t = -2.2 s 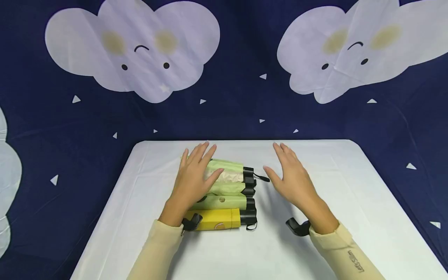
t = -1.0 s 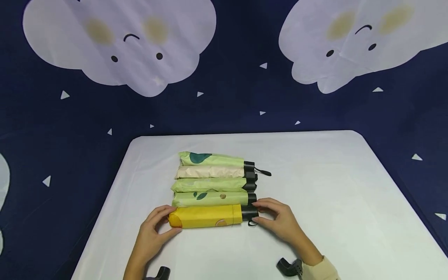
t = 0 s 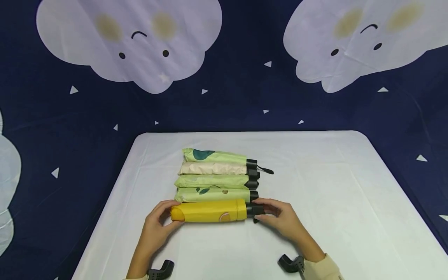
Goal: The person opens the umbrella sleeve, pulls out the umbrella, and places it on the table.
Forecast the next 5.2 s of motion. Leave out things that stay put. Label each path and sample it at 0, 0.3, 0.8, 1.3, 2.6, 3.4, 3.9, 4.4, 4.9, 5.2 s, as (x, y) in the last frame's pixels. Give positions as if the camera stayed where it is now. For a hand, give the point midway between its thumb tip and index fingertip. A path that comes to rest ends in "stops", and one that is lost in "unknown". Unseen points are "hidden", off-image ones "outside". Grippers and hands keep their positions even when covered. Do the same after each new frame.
yellow orange-print umbrella sleeve: (209, 211) (211, 211) (221, 219) (220, 217) (203, 216) (181, 217) (187, 228) (189, 228) stops
black and pink folded umbrella: (255, 209) (262, 208) (275, 219) (277, 215) (274, 215) (297, 222) (305, 230) (301, 230) (302, 230) (291, 233)
left hand: (183, 214) (181, 214) (198, 220) (194, 218) (170, 217) (149, 221) (158, 226) (162, 228) (164, 226) (164, 220)
right hand: (257, 210) (264, 209) (268, 220) (272, 218) (303, 217) (338, 225) (345, 233) (339, 231) (337, 230) (335, 230)

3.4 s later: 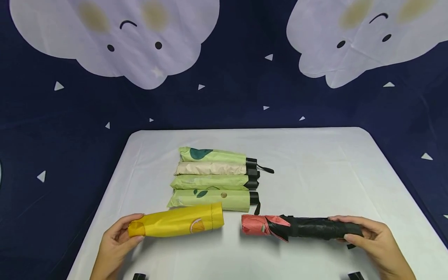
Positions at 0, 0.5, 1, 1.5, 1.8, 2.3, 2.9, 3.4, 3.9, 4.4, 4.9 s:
yellow orange-print umbrella sleeve: (177, 222) (184, 232) (186, 232) stops
black and pink folded umbrella: (301, 228) (310, 234) (306, 233) (309, 235) (298, 236) stops
left hand: (144, 226) (154, 230) (158, 232) (160, 230) (160, 225) (177, 191) (183, 198) (180, 202) (184, 201) stops
right hand: (342, 228) (349, 235) (342, 233) (341, 233) (338, 233) (284, 198) (253, 201) stops

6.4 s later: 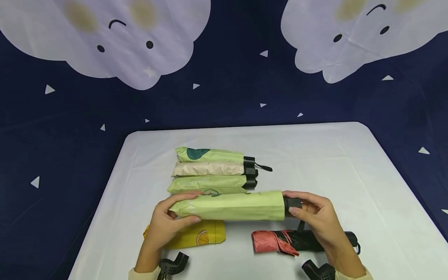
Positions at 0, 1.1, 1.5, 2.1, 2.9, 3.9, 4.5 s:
green avocado-and-leaf print sleeve: (227, 207) (197, 207) (185, 208) (182, 207) (199, 212) stops
black umbrella with yellow-red tip: (293, 206) (282, 206) (284, 210) (295, 217) (297, 220) (285, 221) (285, 221)
left hand: (198, 208) (167, 210) (154, 211) (156, 210) (174, 218) (171, 215) (174, 177)
right hand: (290, 203) (315, 204) (335, 206) (342, 212) (334, 216) (341, 208) (283, 171)

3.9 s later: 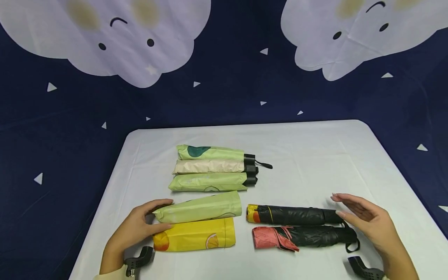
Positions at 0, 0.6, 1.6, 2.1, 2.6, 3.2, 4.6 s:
green avocado-print notched sleeve: (209, 182) (209, 182) (209, 183) (209, 187) (209, 187) (208, 185) (221, 193)
black umbrella with yellow tip: (251, 181) (251, 181) (251, 183) (251, 184) (251, 184) (252, 179) (280, 191)
left hand: (172, 212) (175, 174) (183, 184) (187, 190) (188, 190) (185, 187) (197, 193)
right hand: (341, 205) (284, 168) (250, 184) (250, 185) (249, 184) (250, 180) (276, 193)

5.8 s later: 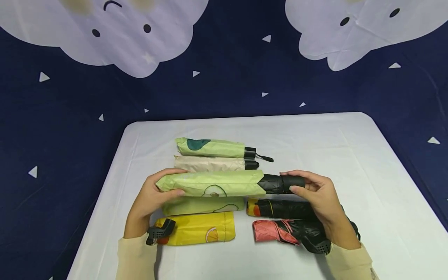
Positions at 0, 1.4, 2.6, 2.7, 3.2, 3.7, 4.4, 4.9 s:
green avocado-print notched sleeve: (211, 184) (204, 181) (192, 178) (192, 178) (201, 182) stops
black umbrella with yellow tip: (280, 184) (282, 182) (297, 185) (296, 186) (294, 190) (292, 190) (281, 188) (281, 188)
left hand: (185, 183) (174, 179) (163, 178) (164, 178) (178, 181) (182, 183) (174, 180) (161, 164)
right hand: (290, 181) (309, 179) (334, 185) (333, 185) (329, 188) (328, 187) (335, 182) (308, 162)

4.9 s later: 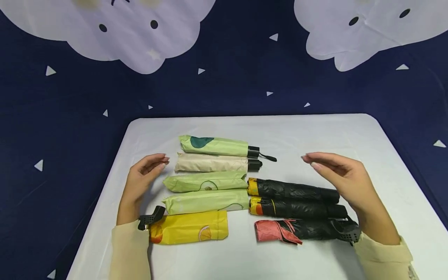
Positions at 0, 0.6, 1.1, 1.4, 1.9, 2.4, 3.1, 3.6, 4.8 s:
cream umbrella sleeve: (211, 163) (211, 163) (212, 163) (213, 163) (212, 163) (213, 163) (211, 159) (217, 155) (239, 164)
black folded umbrella: (255, 165) (255, 165) (253, 165) (254, 165) (254, 166) (254, 165) (256, 160) (268, 154) (292, 164)
left hand: (165, 161) (173, 153) (183, 159) (186, 161) (189, 161) (188, 161) (184, 156) (187, 151) (215, 164)
right hand: (313, 162) (257, 154) (252, 164) (252, 167) (252, 168) (253, 166) (255, 161) (268, 155) (286, 162)

